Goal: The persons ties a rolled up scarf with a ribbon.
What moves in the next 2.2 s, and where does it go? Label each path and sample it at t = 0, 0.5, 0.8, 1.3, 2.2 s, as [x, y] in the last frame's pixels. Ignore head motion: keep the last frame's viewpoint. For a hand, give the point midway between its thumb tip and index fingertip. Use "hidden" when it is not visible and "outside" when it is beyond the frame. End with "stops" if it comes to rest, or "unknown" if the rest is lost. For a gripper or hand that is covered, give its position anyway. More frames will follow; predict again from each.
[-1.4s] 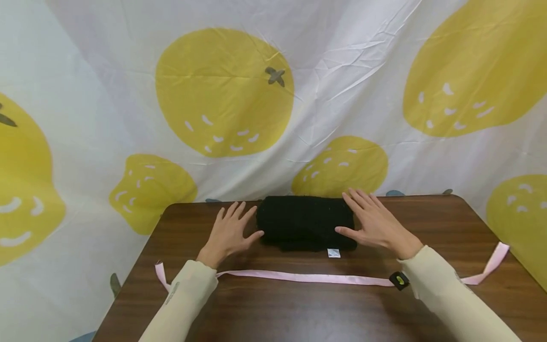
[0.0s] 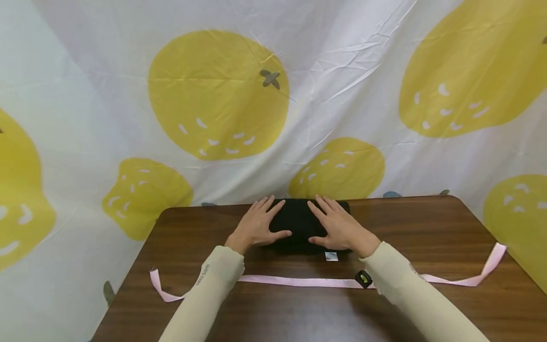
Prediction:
left hand: [290, 214] [292, 225] [290, 227] [289, 221] [291, 216]
right hand: [310, 218] [315, 226] [320, 229] [323, 227] [327, 217]

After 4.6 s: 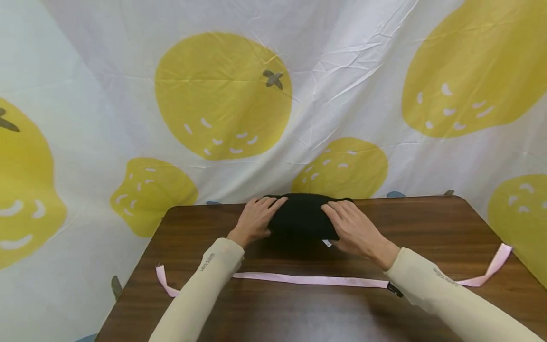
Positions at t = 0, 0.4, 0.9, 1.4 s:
right hand: [326, 220] [323, 221] [318, 226] [315, 236]

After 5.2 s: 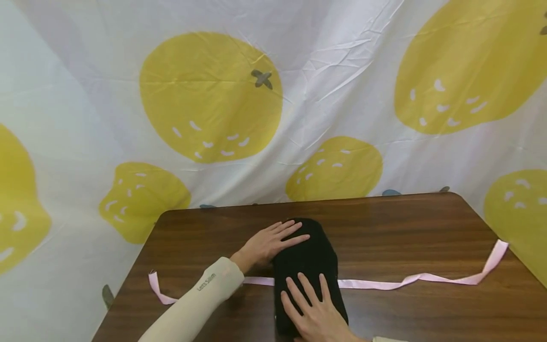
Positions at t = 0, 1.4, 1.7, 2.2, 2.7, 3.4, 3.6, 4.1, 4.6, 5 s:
rolled black scarf: [309, 269] [302, 278] stops
pink ribbon: [344, 283] [344, 283] [344, 283] [344, 283] [344, 283] [344, 283] [344, 283] [335, 289] stops
left hand: [295, 243] [294, 248] [293, 244] [279, 233] [271, 240] [270, 256] [271, 259] [272, 268] [271, 274] [272, 277]
right hand: [290, 312] [289, 310] [286, 310] [295, 281] [335, 241] [342, 255] [341, 259] [339, 269] [338, 273] [338, 275]

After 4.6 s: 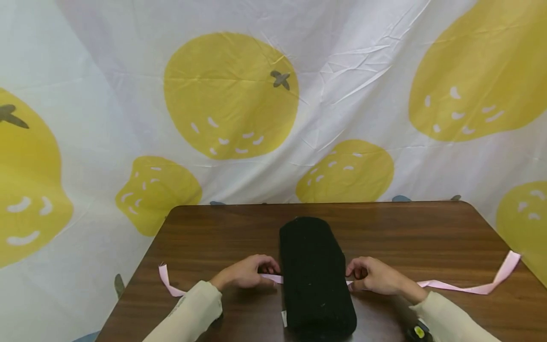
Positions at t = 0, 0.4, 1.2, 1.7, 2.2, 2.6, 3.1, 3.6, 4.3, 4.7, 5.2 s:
pink ribbon: [350, 283] [351, 283] [353, 285] [354, 281] [352, 281] [353, 279] [354, 276] [351, 267] [349, 267] [353, 266] [359, 263]
left hand: [280, 272] [281, 275] [280, 275] [280, 273] [275, 273] [273, 273] [272, 266] [268, 259] [262, 257] [256, 258] [259, 248]
right hand: [347, 275] [347, 277] [350, 280] [351, 274] [356, 280] [357, 278] [358, 271] [356, 262] [355, 255] [355, 255] [357, 251]

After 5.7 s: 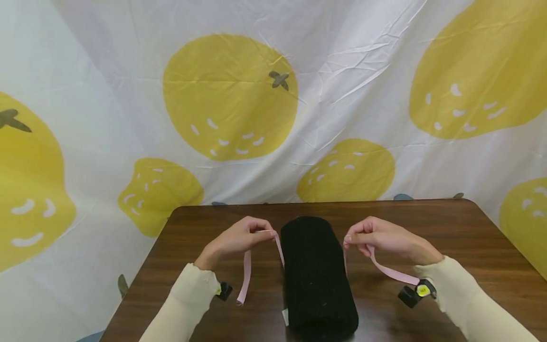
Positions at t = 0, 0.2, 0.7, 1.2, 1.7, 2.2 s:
pink ribbon: [345, 256] [343, 255] [334, 252] [325, 245] [315, 232] [314, 232]
left hand: [277, 234] [284, 231] [298, 229] [308, 230] [311, 231] [314, 230]
right hand: [346, 240] [342, 239] [328, 233] [320, 232] [315, 234] [314, 235]

